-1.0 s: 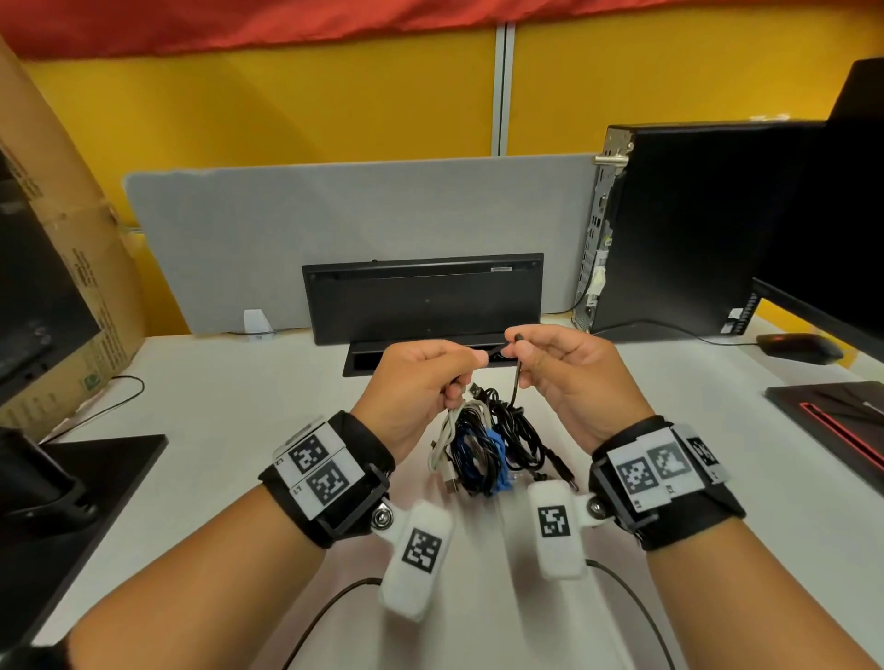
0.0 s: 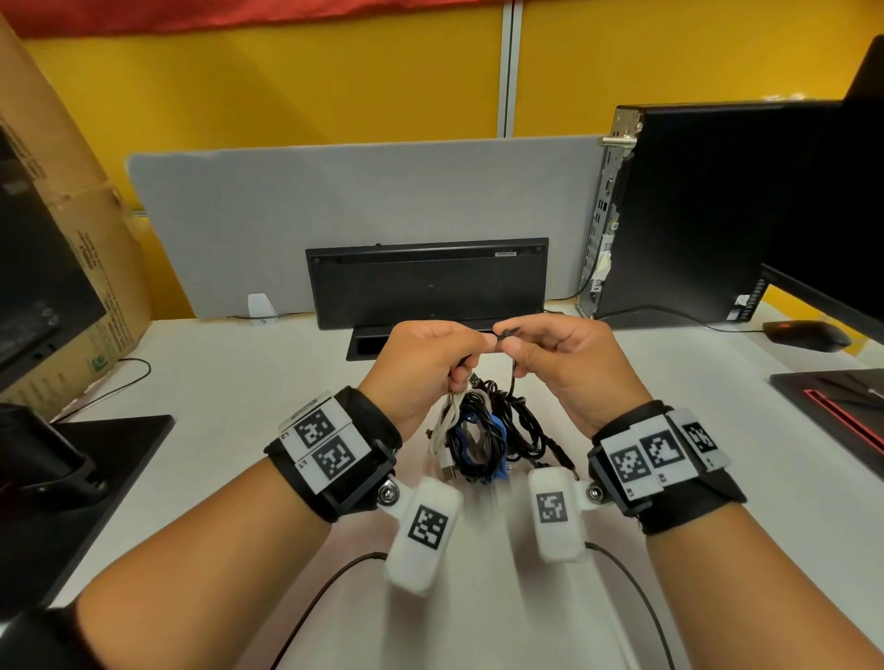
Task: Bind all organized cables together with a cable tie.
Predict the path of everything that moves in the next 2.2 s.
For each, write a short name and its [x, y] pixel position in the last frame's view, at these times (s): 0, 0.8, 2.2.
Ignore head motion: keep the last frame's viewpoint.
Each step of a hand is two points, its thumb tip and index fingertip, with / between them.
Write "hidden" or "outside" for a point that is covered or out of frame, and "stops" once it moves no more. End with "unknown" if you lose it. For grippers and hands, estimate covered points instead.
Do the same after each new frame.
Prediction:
bundle of coiled black, white and blue cables: [489, 432] [481, 432] [477, 409]
thin black cable tie: [503, 343] [493, 348] [473, 317]
left hand: [488, 341]/[488, 357] [480, 332]/[486, 337] [460, 361]/[462, 360]
right hand: [504, 344]/[498, 326] [495, 313]/[509, 339] [495, 226]/[488, 239]

